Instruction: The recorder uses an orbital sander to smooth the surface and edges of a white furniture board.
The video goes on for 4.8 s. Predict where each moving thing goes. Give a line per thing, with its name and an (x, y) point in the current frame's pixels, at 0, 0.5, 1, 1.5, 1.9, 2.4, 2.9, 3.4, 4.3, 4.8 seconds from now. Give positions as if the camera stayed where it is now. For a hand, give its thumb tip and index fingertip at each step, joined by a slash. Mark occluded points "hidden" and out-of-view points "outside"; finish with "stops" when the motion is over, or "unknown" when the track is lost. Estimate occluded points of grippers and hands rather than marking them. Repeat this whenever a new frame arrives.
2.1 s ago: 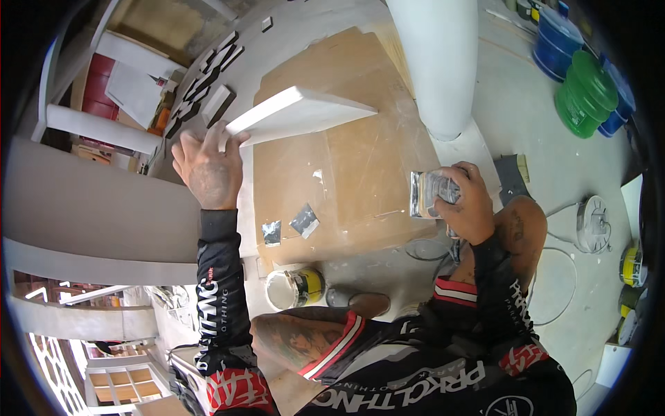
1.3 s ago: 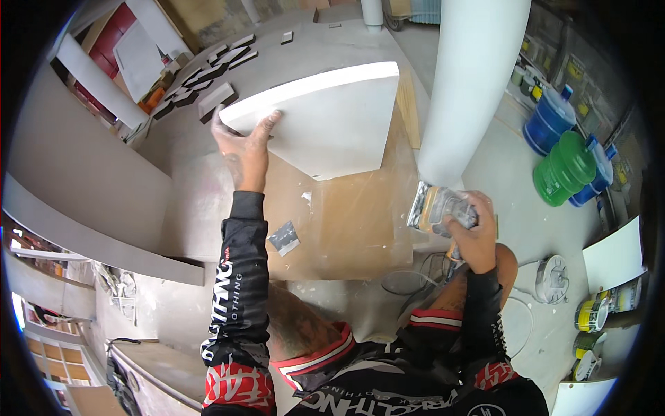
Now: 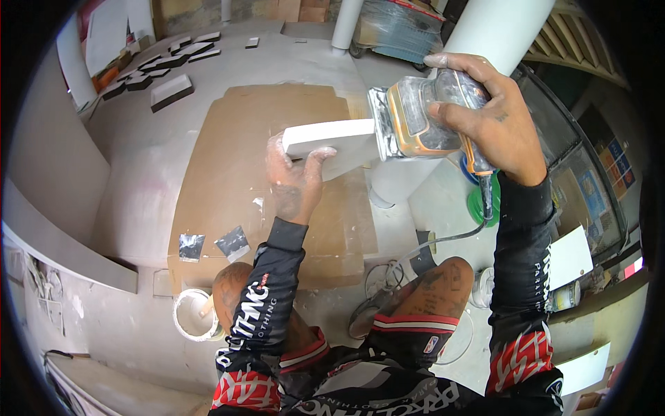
white furniture board: (343, 148) (344, 147) (345, 146) (339, 147) (340, 144) (341, 140) (338, 137) (407, 107) (403, 110) (330, 137)
grey and orange orbital sander: (426, 116) (333, 120) (438, 115) (432, 116) (354, 112) (434, 114) (429, 129) (375, 137) (360, 140) (420, 136)
left hand: (326, 147)/(298, 133) (319, 148)/(300, 133) (323, 148)/(295, 132) (320, 147)/(289, 134) (310, 150)/(287, 136) (315, 146)/(294, 132) (300, 142)/(292, 125) (303, 142)/(299, 119) (303, 145)/(302, 122) (294, 143)/(288, 123)
right hand: (440, 109)/(433, 67) (335, 110)/(318, 54) (446, 102)/(442, 67) (441, 101)/(431, 59) (377, 80)/(326, 46) (444, 115)/(446, 73) (435, 153)/(452, 122) (376, 178)/(380, 147) (365, 179)/(367, 141) (422, 163)/(441, 134)

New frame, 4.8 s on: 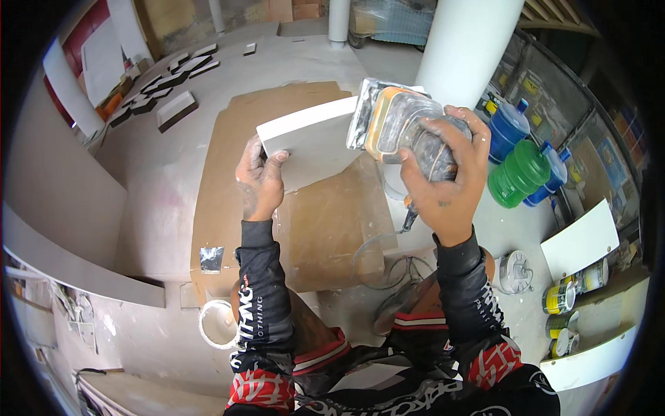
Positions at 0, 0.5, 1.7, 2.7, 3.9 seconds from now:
white furniture board: (320, 140) (320, 140) (366, 119) (332, 138) (335, 126)
grey and orange orbital sander: (405, 129) (407, 129) (325, 156) (434, 118) (445, 133)
left hand: (284, 152)/(275, 134) (286, 148)/(274, 132) (279, 152)/(273, 136) (290, 150)/(281, 142) (285, 146)/(265, 124)
right hand: (412, 158)/(428, 124) (410, 160)/(428, 131) (320, 207)/(309, 187) (441, 137)/(460, 110) (451, 146)/(470, 131)

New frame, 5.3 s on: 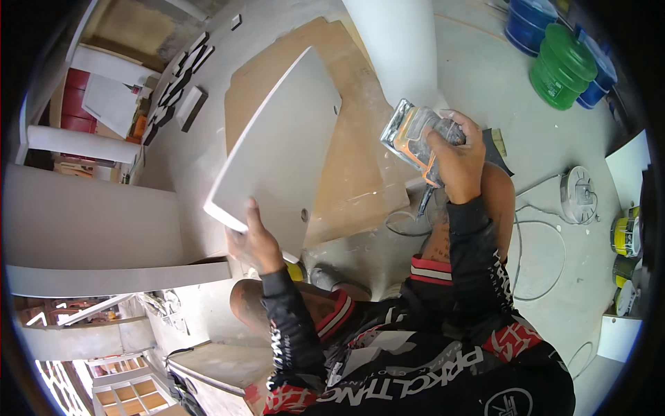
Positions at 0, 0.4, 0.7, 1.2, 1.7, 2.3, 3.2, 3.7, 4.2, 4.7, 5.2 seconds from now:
white furniture board: (283, 156) (321, 170) (323, 169) (328, 197) (324, 164) (322, 181) (318, 167) (321, 164) (324, 192) (328, 207) (329, 198)
grey and orange orbital sander: (421, 137) (367, 154) (309, 199) (297, 186) (275, 261) (304, 138) (273, 271) (272, 268) (296, 164) (292, 185) (293, 183)
left hand: (247, 195)/(237, 200) (327, 252)/(319, 249) (339, 249)/(328, 241) (339, 248)/(326, 240) (348, 249)/(339, 243) (338, 247)/(327, 238) (345, 249)/(338, 246) (347, 251)/(341, 248) (338, 247)/(326, 237) stops
right hand: (434, 131)/(446, 114) (385, 156)/(377, 130) (324, 194)/(300, 178) (306, 178)/(281, 167) (288, 268)/(267, 261) (294, 132)/(274, 117) (286, 271)/(263, 270) (285, 270)/(262, 266) (286, 160)/(266, 148) (290, 177)/(266, 167) (297, 175)/(272, 169)

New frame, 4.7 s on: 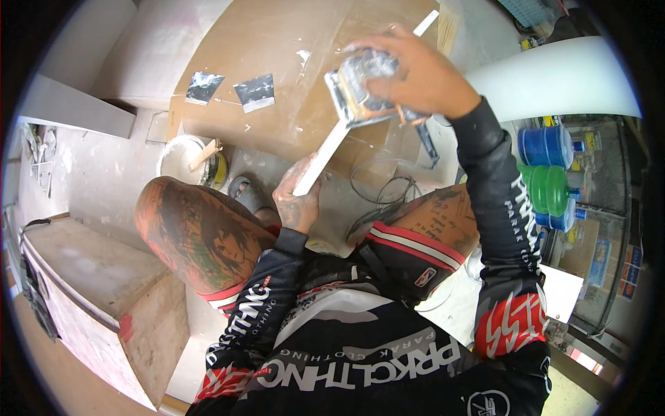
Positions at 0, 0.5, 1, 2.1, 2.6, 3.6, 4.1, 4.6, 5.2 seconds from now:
white furniture board: (341, 130) (349, 123) (348, 123) (358, 105) (368, 94) (322, 150) (364, 112) (359, 113) (362, 106)
grey and orange orbital sander: (366, 88) (376, 89) (376, 90) (416, 46) (442, 29) (367, 102) (437, 30) (399, 58) (415, 45)
left hand: (316, 175)/(314, 158) (319, 175)/(315, 159) (317, 175)/(314, 158) (311, 179)/(307, 161) (309, 182)/(305, 165) (292, 209)/(286, 192) (287, 209)/(287, 192) stops
right hand: (374, 81)/(357, 47) (392, 89)/(367, 56) (393, 92)/(366, 59) (420, 37)/(410, 15) (446, 16)/(443, 3) (378, 123)/(354, 58) (448, 28)/outside (413, 69)/(393, 10) (431, 51)/(417, 5)

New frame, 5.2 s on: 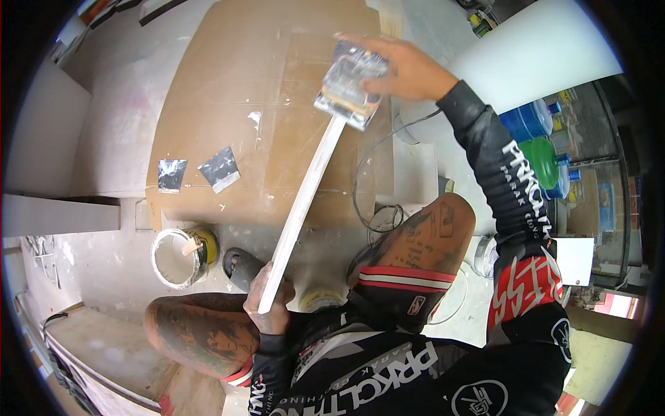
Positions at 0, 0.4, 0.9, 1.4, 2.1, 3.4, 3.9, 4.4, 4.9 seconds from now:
white furniture board: (320, 161) (322, 163) (318, 161) (311, 166) (308, 161) (302, 212) (317, 175) (321, 168) (308, 175)
grey and orange orbital sander: (351, 85) (387, 35) (379, 32) (333, 93) (341, 80) (304, 172) (324, 120) (376, 27) (330, 115)
right hand: (369, 85)/(340, 38) (394, 31)/(382, 0) (390, 30)/outside (349, 94)/(318, 47) (349, 84)/(323, 38) (308, 168)/(264, 131) (304, 118)/(269, 90) (373, 24)/(356, 2) (351, 128)/(334, 70)

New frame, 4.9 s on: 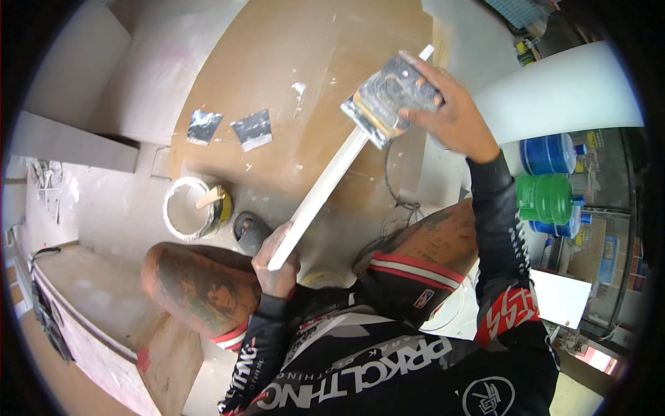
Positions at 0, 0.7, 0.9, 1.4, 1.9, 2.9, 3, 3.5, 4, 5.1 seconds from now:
white furniture board: (346, 154) (341, 142) (366, 114) (336, 144) (334, 135) (309, 136) (345, 138) (309, 134) (307, 137) (321, 147)
grey and orange orbital sander: (389, 100) (326, 215) (359, 166) (429, 71) (415, 72) (385, 66) (416, 88) (392, 52) (391, 64) (404, 171)
left hand: (286, 246)/(287, 229) (277, 245)/(276, 233) (277, 240)/(275, 234) (277, 246)/(272, 236) (274, 244)/(273, 242) (270, 245)/(268, 238) (279, 242)/(277, 234) (263, 243)/(259, 234) (260, 243)/(255, 228) (274, 229)/(271, 211)
right hand: (405, 117)/(401, 60) (332, 261)/(347, 225) (362, 200)/(402, 161) (442, 80)/(461, 76) (433, 73)/(436, 74) (415, 68)/(423, 68) (422, 81)/(432, 83) (404, 51)/(418, 50) (405, 66)/(418, 64) (405, 193)/(437, 160)

